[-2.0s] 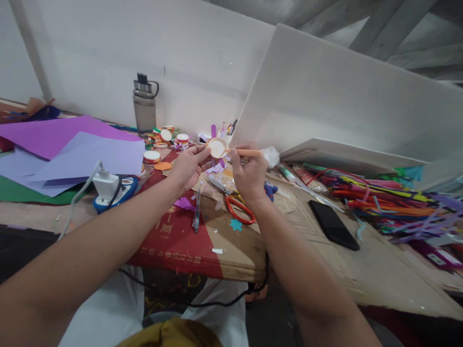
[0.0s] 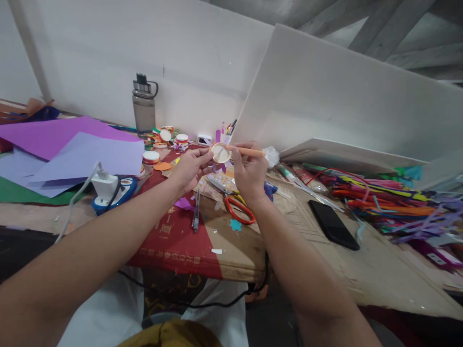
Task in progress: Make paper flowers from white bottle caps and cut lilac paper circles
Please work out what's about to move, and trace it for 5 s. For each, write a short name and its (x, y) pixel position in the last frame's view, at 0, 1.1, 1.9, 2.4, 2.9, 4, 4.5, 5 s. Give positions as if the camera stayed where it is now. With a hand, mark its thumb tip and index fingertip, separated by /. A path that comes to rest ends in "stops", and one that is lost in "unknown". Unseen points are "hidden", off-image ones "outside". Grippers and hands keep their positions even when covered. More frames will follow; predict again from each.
orange pen: (247, 151) (247, 152) (239, 155) (247, 152) (239, 155) (245, 153) (236, 157) (242, 153)
right hand: (234, 147)/(232, 150) (233, 148)/(232, 151) (225, 151)/(225, 155) (234, 147)/(233, 151) (225, 151)/(224, 155) (232, 148)/(231, 152) (222, 154)/(223, 159) (230, 149)/(230, 154)

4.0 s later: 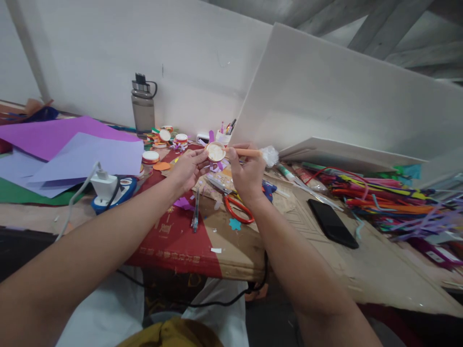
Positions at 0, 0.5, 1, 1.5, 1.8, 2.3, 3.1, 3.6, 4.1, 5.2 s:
round white cap with purple paper strips: (216, 152) (215, 153) (215, 152) (210, 149) (203, 149) (203, 153) (209, 159) (208, 158) (195, 153) (210, 161)
orange pen: (244, 152) (235, 156) (241, 153) (248, 151) (225, 157) (229, 175) hidden hidden hidden hidden
left hand: (209, 151)/(212, 150) (212, 152)/(213, 152) (210, 150)/(211, 150) (203, 149)/(205, 148) (199, 149)/(197, 147) (197, 150)/(195, 151) (204, 153)/(202, 154) (204, 154)/(200, 157) (192, 149)/(187, 153) (206, 156)/(203, 161)
right hand: (231, 148)/(230, 152) (221, 153)/(222, 158) (229, 149)/(229, 153) (234, 146)/(231, 148) (231, 165)/(225, 161) (228, 175)/(224, 170) (211, 166)/(214, 153) (214, 165)/(215, 152) (214, 164)/(212, 158) (209, 167)/(214, 156)

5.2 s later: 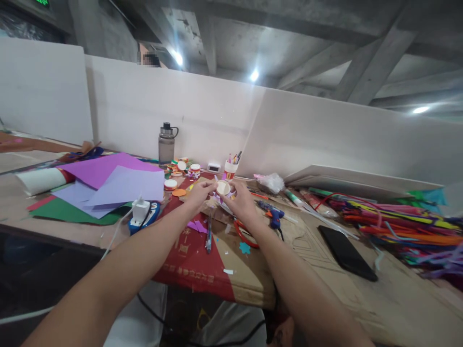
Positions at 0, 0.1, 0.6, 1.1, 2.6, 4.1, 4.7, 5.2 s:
round white cap with purple paper strips: (223, 188) (224, 188) (229, 188) (227, 188) (206, 168) (196, 164) stops
left hand: (219, 184)/(216, 188) (218, 183)/(217, 188) (219, 181)/(221, 183) (253, 226)/(244, 233) (238, 197)/(239, 218) (221, 177)/(225, 195) (210, 170)/(212, 180) (211, 172)/(212, 182)
right hand: (222, 193)/(226, 184) (222, 193)/(226, 184) (226, 191)/(231, 185) (227, 191)/(232, 187) (204, 170)/(210, 168) (199, 166)/(207, 166) (237, 180)/(238, 180) (237, 193)/(236, 196)

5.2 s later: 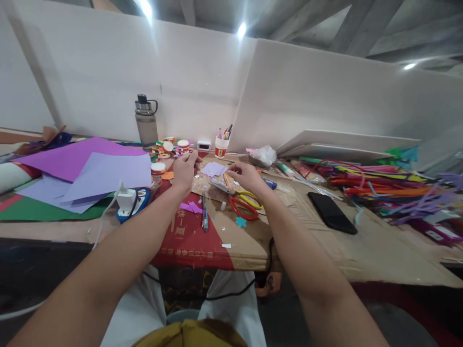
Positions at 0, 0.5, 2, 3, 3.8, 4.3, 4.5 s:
left hand: (198, 150)/(201, 161) (203, 153)/(204, 164) (216, 171)/(214, 173) (215, 172)/(214, 174) (203, 163)/(202, 165) (204, 169)/(201, 164) (202, 165)/(198, 161)
right hand: (229, 170)/(228, 173) (226, 206)/(217, 202) (219, 194)/(216, 194) (228, 179)/(230, 183) (227, 174)/(225, 175) (227, 176)/(225, 172) (232, 170)/(236, 160)

